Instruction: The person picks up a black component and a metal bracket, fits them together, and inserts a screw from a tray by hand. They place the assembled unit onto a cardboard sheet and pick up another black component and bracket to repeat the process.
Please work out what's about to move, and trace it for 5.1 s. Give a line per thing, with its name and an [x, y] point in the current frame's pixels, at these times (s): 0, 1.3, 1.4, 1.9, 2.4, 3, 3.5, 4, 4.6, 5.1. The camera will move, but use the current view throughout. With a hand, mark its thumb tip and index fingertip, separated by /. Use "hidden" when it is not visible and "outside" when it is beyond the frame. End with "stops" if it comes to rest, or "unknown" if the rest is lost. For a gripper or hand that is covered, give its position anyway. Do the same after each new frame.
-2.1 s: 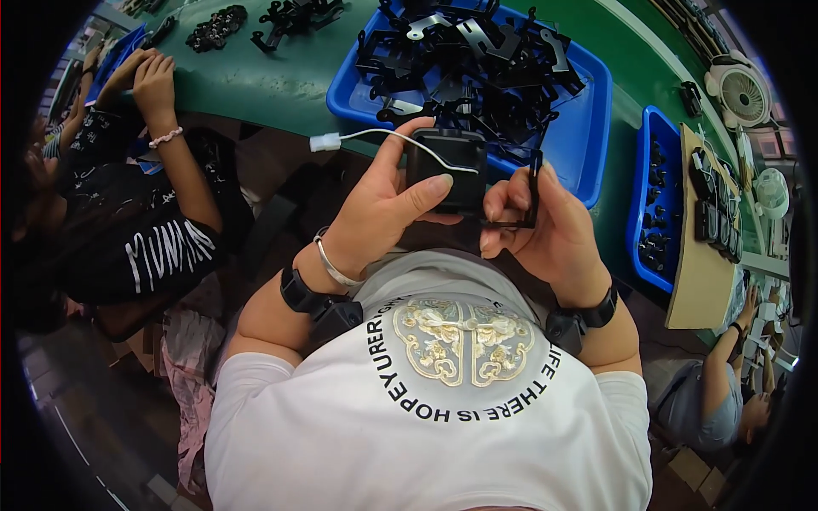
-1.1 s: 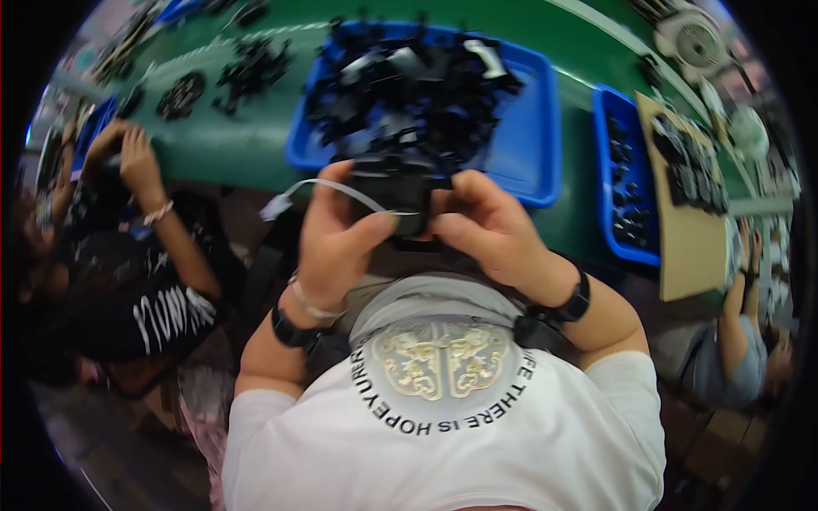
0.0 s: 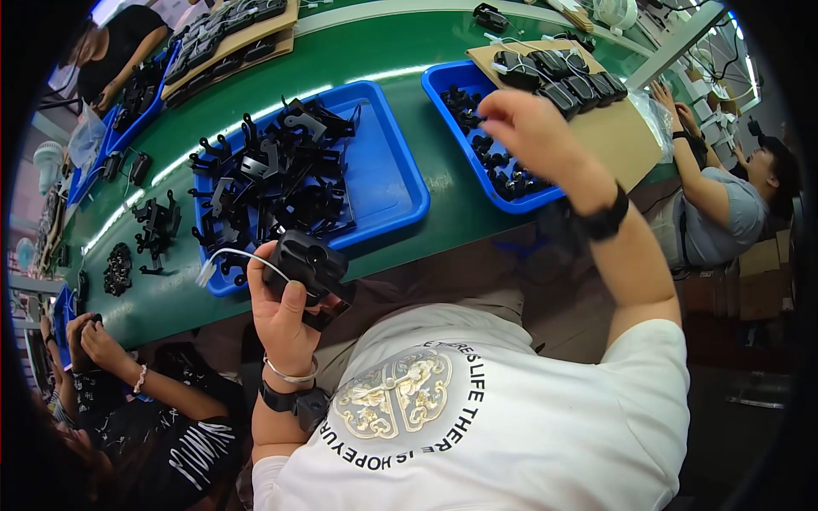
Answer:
black component with white cable: [304, 266] [310, 294] [312, 293] [306, 290] [307, 289] [296, 290] [291, 284] [305, 279] [305, 280] [298, 282]
black metal bracket: [330, 310] [335, 334] [337, 333] [335, 325] [343, 323] [334, 316] [331, 314] [343, 311] [342, 310] [334, 315]
black knob screw: [479, 120] [342, 288] [340, 287] [336, 276] [343, 270] [338, 268] [329, 266] [341, 261] [344, 247] [334, 257]
left hand: [296, 282]/[274, 243] [306, 305]/[292, 265] [309, 303]/[296, 263] [315, 300]/[290, 259] [337, 306]/[289, 262] [320, 299]/[272, 263] [318, 299]/[280, 257] [335, 296]/[293, 253] [333, 296]/[290, 253] [325, 300]/[279, 263]
right hand: [480, 134]/[483, 127] [356, 291]/[345, 274] [353, 291]/[341, 275] [348, 282]/[337, 266] [331, 272]/[355, 263] [335, 267]/[340, 260] [331, 266]/[337, 253] [340, 265]/[348, 249] [347, 257]/[353, 253] [342, 278]/[335, 254]

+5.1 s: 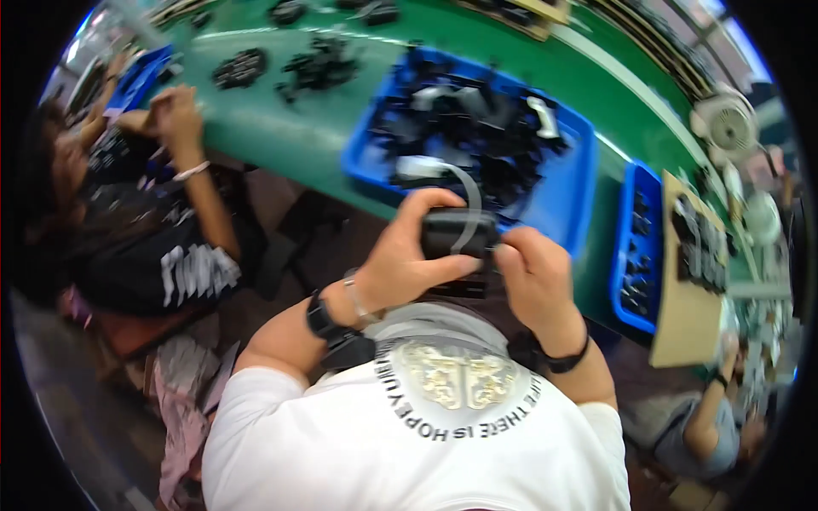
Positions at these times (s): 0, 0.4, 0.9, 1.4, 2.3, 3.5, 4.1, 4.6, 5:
black component with white cable: [455, 234] [454, 241] [452, 241] [419, 202] [416, 202] [465, 228] [461, 228] [453, 240] [454, 234]
black metal bracket: [464, 285] [465, 290] [461, 294] [431, 259] [449, 257] [477, 273] [480, 281] [483, 289] [468, 288]
black knob screw: [497, 239] [496, 256] [489, 234] [480, 208] [469, 201] [494, 226] [489, 223] [506, 225] [500, 232]
left hand: [465, 267]/[452, 205] [469, 270]/[456, 206] [463, 273]/[449, 209] [441, 231]/[405, 175] [441, 220]/[399, 175] [477, 256]/[463, 198] [486, 258]/[459, 202] [477, 268]/[460, 199] [468, 256]/[443, 191]
right hand: [489, 260]/[499, 238] [503, 255]/[509, 247] [481, 259]/[499, 248] [475, 297]/[499, 216] [483, 302]/[489, 212] [481, 257]/[490, 198] [484, 245]/[501, 219] [523, 238]/[514, 212] [504, 248]/[500, 222]

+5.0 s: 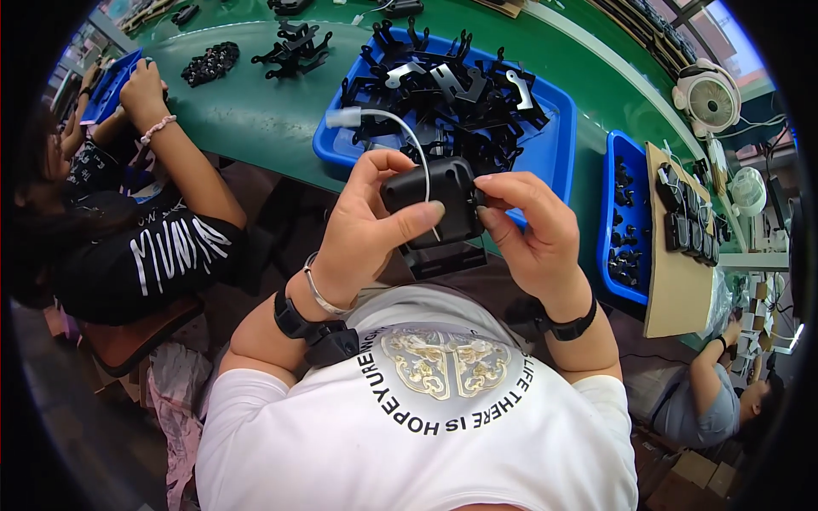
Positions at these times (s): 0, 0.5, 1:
black knob screw: [479, 198] [484, 217] [482, 203]
left hand: [445, 223]/[417, 158] [457, 254]/[438, 174] [455, 229]/[423, 155]
right hand: [484, 216]/[478, 187] [481, 238]/[485, 201] [482, 236]/[491, 181]

